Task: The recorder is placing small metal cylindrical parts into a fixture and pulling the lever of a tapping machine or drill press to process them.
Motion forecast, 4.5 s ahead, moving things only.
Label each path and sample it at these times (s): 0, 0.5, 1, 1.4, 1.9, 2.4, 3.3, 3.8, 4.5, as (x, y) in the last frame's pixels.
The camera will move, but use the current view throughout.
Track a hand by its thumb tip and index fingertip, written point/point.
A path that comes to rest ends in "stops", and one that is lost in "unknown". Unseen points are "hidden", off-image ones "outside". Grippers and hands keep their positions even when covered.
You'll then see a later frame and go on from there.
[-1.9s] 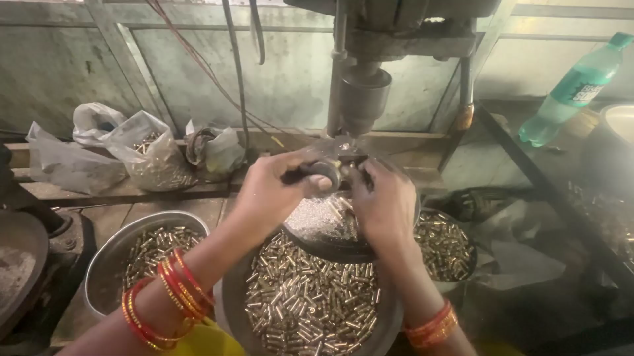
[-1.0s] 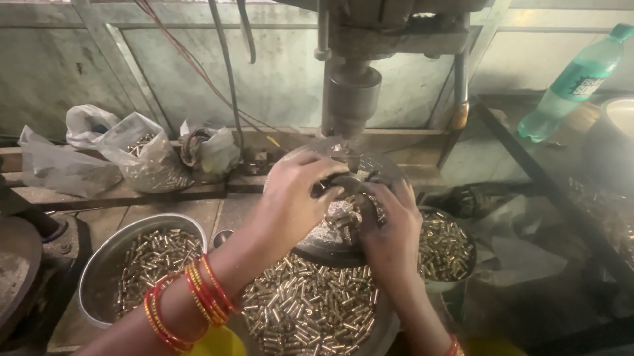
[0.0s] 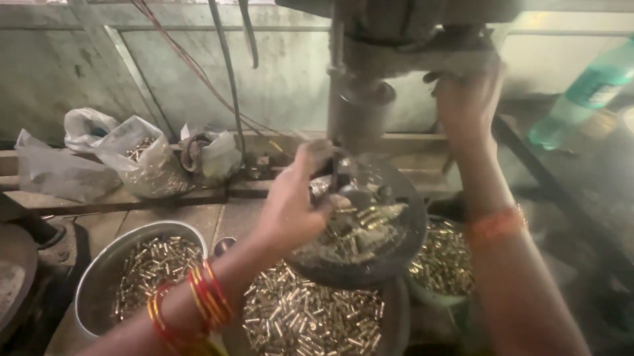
round metal pin-holding fixture: (351, 198) (357, 195) (355, 193) (349, 204) (338, 201) (349, 209) (350, 192) (356, 202) (349, 193)
drill press lever with orange tip: (466, 71) (465, 82) (475, 97) stops
small brass pin: hidden hidden hidden hidden (444, 206) (377, 204) (349, 179) (355, 188) hidden
left hand: (340, 199)/(326, 145) (346, 193)/(323, 153) (356, 200)/(357, 178) (357, 219)/(360, 192) (342, 208)/(350, 181) (350, 218)/(357, 214) (345, 196)/(316, 139) (338, 206)/(320, 149) (355, 201)/(353, 178)
right hand: (442, 60)/(464, 16) (443, 65)/(437, 57) (418, 237)/(412, 234) (421, 236)/(420, 234) (446, 216)/(450, 210) (392, 208)/(390, 198) (432, 182)/(443, 163) (449, 49)/(456, 43) (450, 223)/(451, 216)

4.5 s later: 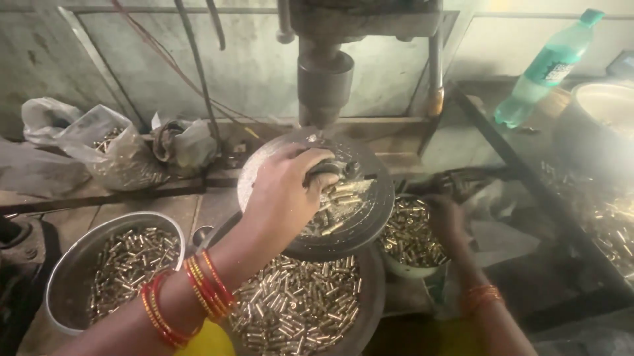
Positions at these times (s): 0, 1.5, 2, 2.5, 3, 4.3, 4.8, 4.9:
round metal pin-holding fixture: (326, 172) (310, 172) (304, 169) (322, 175) (324, 167) (329, 166) (313, 170) (314, 171)
small brass pin: hidden hidden hidden hidden hidden hidden (402, 173) (365, 175)
left hand: (332, 179)/(330, 158) (312, 188)/(318, 168) (307, 179)/(309, 152) (319, 182)/(321, 157) (319, 169)/(298, 114) (331, 173)/(333, 153) (313, 175)/(323, 158) (312, 173)/(325, 159)
right hand: (426, 205)/(427, 198) (344, 175)/(342, 162) (322, 166)/(334, 167) (351, 195)/(353, 173) (418, 61)/(455, 18) (413, 218)/(406, 209) (408, 182)/(406, 165) (375, 183)/(371, 162)

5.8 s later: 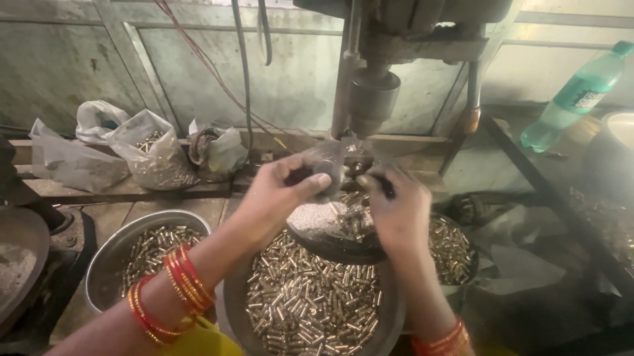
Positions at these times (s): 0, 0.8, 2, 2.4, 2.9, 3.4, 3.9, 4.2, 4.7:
round metal pin-holding fixture: (327, 176) (354, 185) (338, 188) (360, 183) (336, 187) (348, 194) (354, 190) (353, 181) (360, 204)
small brass pin: hidden hidden hidden hidden (423, 193) (373, 195) (359, 178) (353, 170) (358, 190)
left hand: (325, 179)/(331, 172) (350, 190)/(352, 166) (336, 186)/(333, 152) (356, 189)/(361, 172) (339, 191)/(349, 176) (345, 188)/(355, 194) (341, 187)/(346, 180) (351, 184)/(330, 134) (355, 205)/(338, 152)
right hand: (365, 180)/(369, 172) (386, 217)/(385, 193) (444, 88)/(453, 74) (416, 235)/(418, 240) (434, 201)/(433, 189) (380, 201)/(379, 181) (385, 204)/(380, 191) (427, 185)/(430, 172) (445, 52)/(453, 43)

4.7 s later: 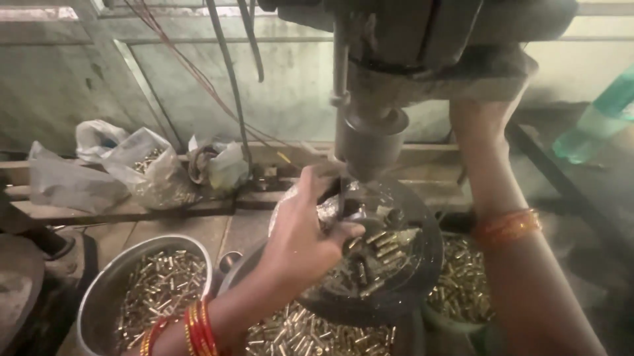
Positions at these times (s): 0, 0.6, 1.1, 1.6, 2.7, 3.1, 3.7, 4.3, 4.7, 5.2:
round metal pin-holding fixture: (366, 226) (346, 198) (340, 209) (362, 208) (349, 196) (359, 221) (353, 200) (335, 205) (353, 209) (344, 204)
small brass pin: hidden hidden hidden (396, 209) (348, 182) (357, 203) hidden hidden hidden hidden
left hand: (359, 228)/(340, 168) (353, 206)/(354, 185) (346, 223)/(352, 202) (359, 210)/(377, 199) (343, 199)/(324, 143) (344, 223)/(334, 164) (357, 210)/(358, 186) (337, 216)/(344, 193) (353, 216)/(369, 201) (338, 214)/(342, 191)
right hand: (461, 50)/(469, 39) (423, 224)/(415, 219) (427, 234)/(424, 230) (406, 217)/(410, 203) (452, 125)/(495, 92) (461, 38)/(466, 40) (430, 222)/(425, 220) (441, 236)/(439, 231) (405, 220)/(405, 205) (390, 214)/(385, 198)

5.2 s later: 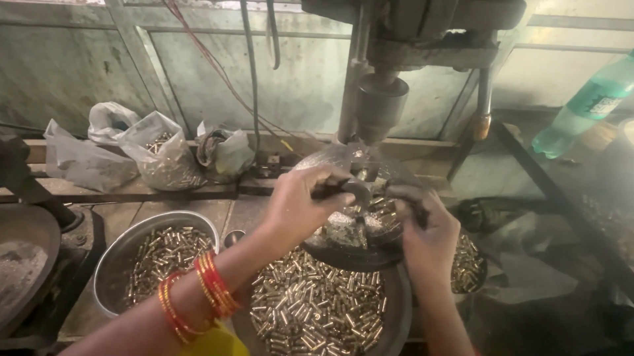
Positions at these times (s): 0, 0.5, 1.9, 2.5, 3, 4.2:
round metal pin-holding fixture: (354, 193) (367, 188) (365, 185) (352, 199) (336, 183) (379, 193)
left hand: (348, 202)/(352, 181) (360, 196)/(362, 176) (367, 192)/(368, 173) (357, 208)/(364, 197) (340, 192)/(336, 168) (376, 200)/(382, 194)
right hand: (396, 203)/(393, 188) (398, 207)/(391, 198) (438, 252)/(438, 246) (439, 248)/(440, 249) (433, 247)/(437, 244) (407, 201)/(405, 183)

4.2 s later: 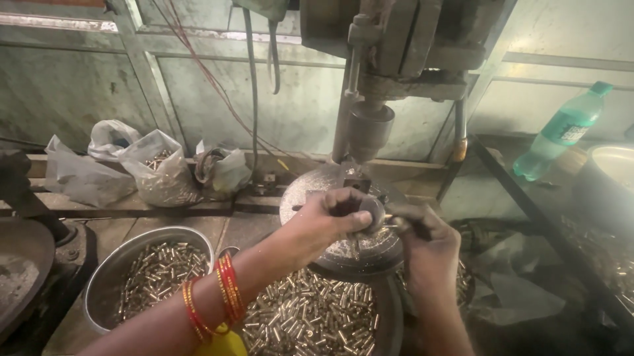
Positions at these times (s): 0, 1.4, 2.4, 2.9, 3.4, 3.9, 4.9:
round metal pin-holding fixture: (369, 214) (357, 207) (359, 202) (339, 210) (350, 203) (346, 203) (351, 200)
small brass pin: (390, 220) (357, 194) hidden hidden hidden hidden hidden
small brass pin: hidden hidden hidden hidden (376, 207) (363, 206) (352, 187)
left hand: (367, 220)/(373, 215) (352, 205)/(341, 168) (363, 208)/(363, 191) (344, 218)/(350, 197) (349, 202)/(364, 187) (342, 193)/(357, 210) (349, 202)/(332, 157)
right hand: (396, 221)/(394, 205) (434, 83)/(439, 83) (415, 255)/(415, 254) (433, 250)/(432, 244) (383, 211)/(384, 200) (391, 223)/(379, 201) (397, 209)/(403, 206)

